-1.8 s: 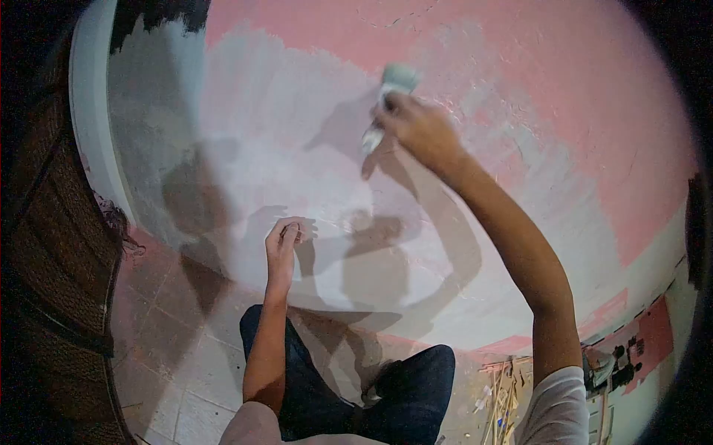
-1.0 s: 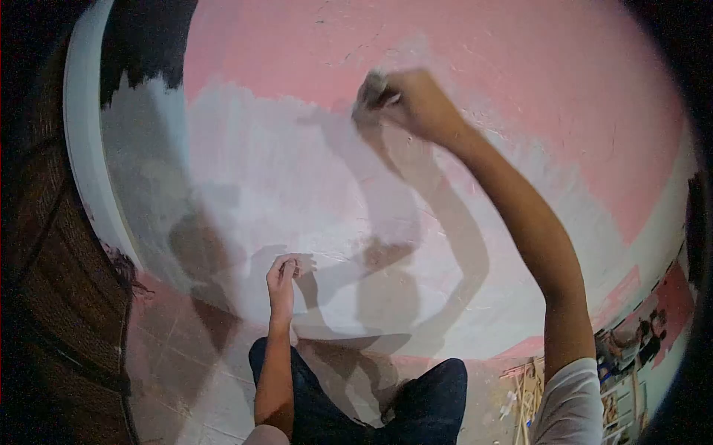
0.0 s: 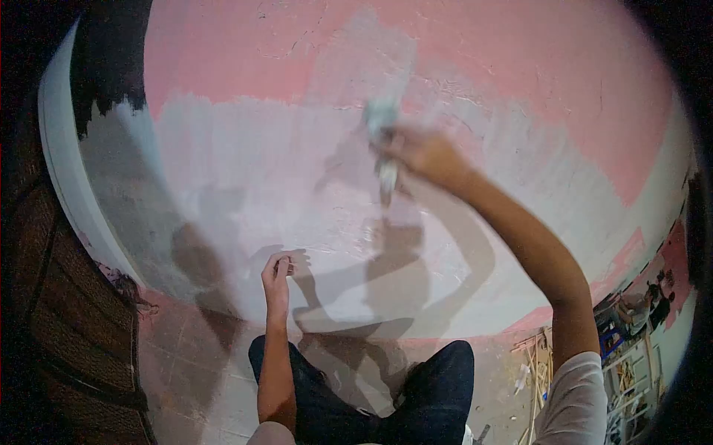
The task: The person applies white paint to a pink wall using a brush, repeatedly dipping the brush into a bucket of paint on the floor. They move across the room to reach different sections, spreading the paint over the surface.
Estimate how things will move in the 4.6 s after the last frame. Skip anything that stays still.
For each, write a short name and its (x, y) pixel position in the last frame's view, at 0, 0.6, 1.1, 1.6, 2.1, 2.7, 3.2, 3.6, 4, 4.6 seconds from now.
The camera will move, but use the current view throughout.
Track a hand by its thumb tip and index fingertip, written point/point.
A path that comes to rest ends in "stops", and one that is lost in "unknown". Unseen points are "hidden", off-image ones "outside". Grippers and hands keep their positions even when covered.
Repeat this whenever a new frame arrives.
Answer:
paintbrush: (383, 139) (483, 284) outside outside outside (433, 441) outside outside (431, 440) outside
left hand: (285, 259)/(293, 257) (322, 272)/(325, 280) (446, 330)/(442, 328) (505, 363)/(503, 374) (488, 400)/(487, 401) (484, 407)/(486, 406) (484, 412)/(486, 410) (486, 412)/(487, 411) stops
right hand: (396, 155)/(380, 143) (481, 290)/(484, 281) outside outside outside (435, 439)/(433, 441) outside outside (433, 439)/(432, 441) outside

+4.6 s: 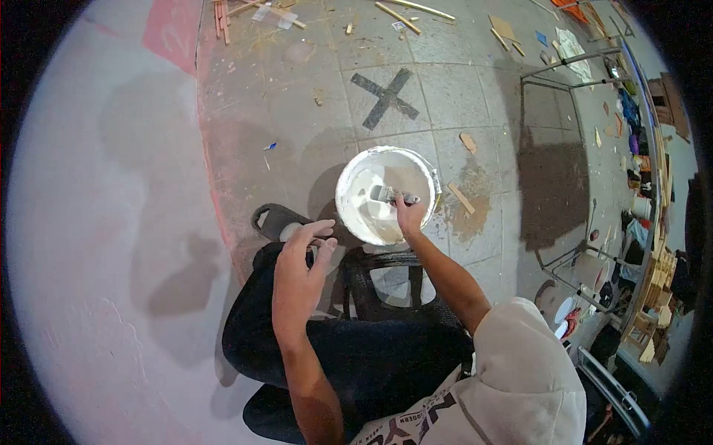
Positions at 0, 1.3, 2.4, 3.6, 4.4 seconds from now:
paintbrush: (393, 196) (405, 207) (389, 201) (429, 194) hidden
left hand: (329, 243)/(327, 225) (450, 206)/(449, 195) (392, 187)/(391, 182) (287, 269)/(290, 255) outside
right hand: (397, 191)/(396, 196) (407, 198)/(407, 207) (393, 195)/(391, 198) (448, 188)/(432, 192) unknown

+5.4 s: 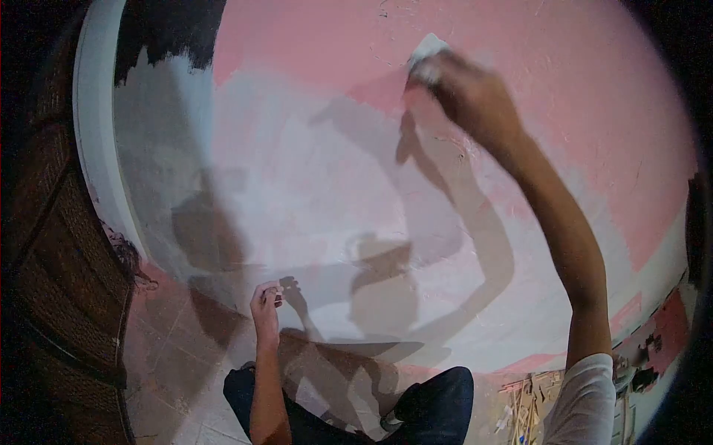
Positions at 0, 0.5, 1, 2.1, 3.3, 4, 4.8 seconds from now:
paintbrush: (427, 62) (428, 56) (495, 6) (480, 34) outside (373, 95) (450, 14)
right hand: (433, 90)/(425, 74) (439, 67)/(425, 51) (483, 24)/(478, 15) (472, 55)/(464, 42) (499, 2)/outside (388, 99)/(379, 88) (451, 31)/(445, 17)

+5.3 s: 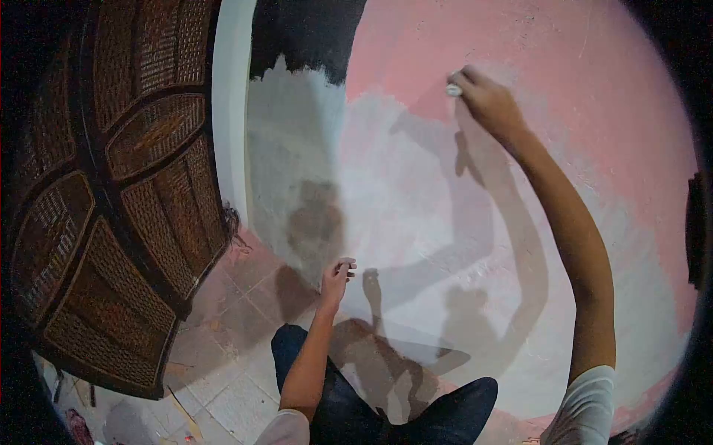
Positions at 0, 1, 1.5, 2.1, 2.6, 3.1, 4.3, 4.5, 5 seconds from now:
paintbrush: (455, 87) (411, 348) (409, 360) (519, 372) outside outside outside outside outside
left hand: (346, 264)/(354, 262) (352, 269)/(357, 269) (389, 331)/(389, 326) (454, 362)/(454, 359) (478, 378)/(481, 376) (509, 399)/(515, 401) (515, 401)/(519, 404) stops
right hand: (462, 97)/(455, 87) (405, 343)/(411, 342) (405, 360)/(412, 360) (532, 376)/(528, 373) outside outside outside outside outside

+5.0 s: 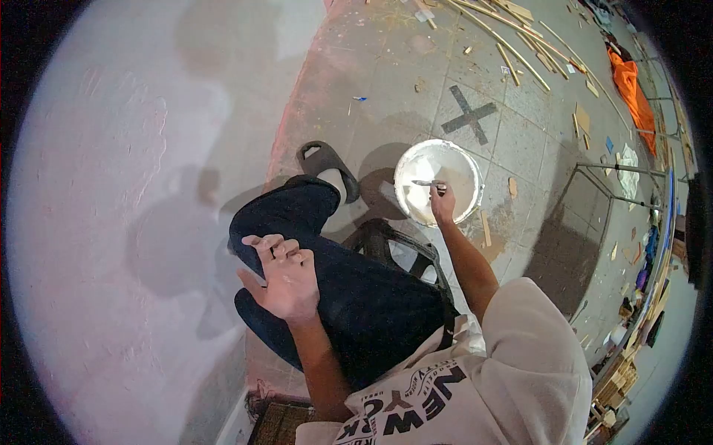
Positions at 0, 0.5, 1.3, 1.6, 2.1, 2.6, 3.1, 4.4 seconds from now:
paintbrush: (430, 184) (427, 183) (423, 181) (444, 190) (446, 189) (445, 186) (432, 196) (438, 190)
left hand: (240, 273)/(246, 239) (239, 264)/(247, 232) (241, 256)/(249, 224) (243, 257)/(251, 224) (241, 265)/(251, 229) (238, 270)/(248, 236) (246, 267)/(254, 236) (265, 171)/(280, 150)
right hand: (433, 184)/(435, 182) (434, 176)/(431, 182) (433, 176)/(428, 183) (468, 189)/(457, 196) (452, 186)/(448, 192) (435, 193)/(434, 199) (436, 197)/(436, 202) (431, 203)/(431, 206)

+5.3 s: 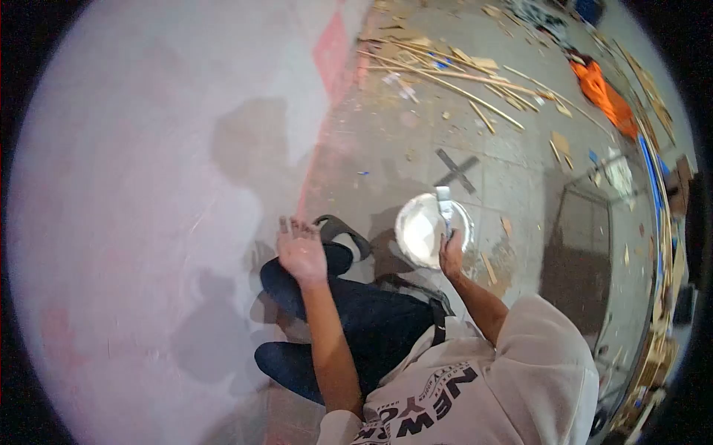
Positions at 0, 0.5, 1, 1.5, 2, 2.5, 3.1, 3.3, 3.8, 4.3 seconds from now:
paintbrush: (447, 215) (312, 292) (98, 387) (151, 444) outside hidden hidden hidden hidden hidden

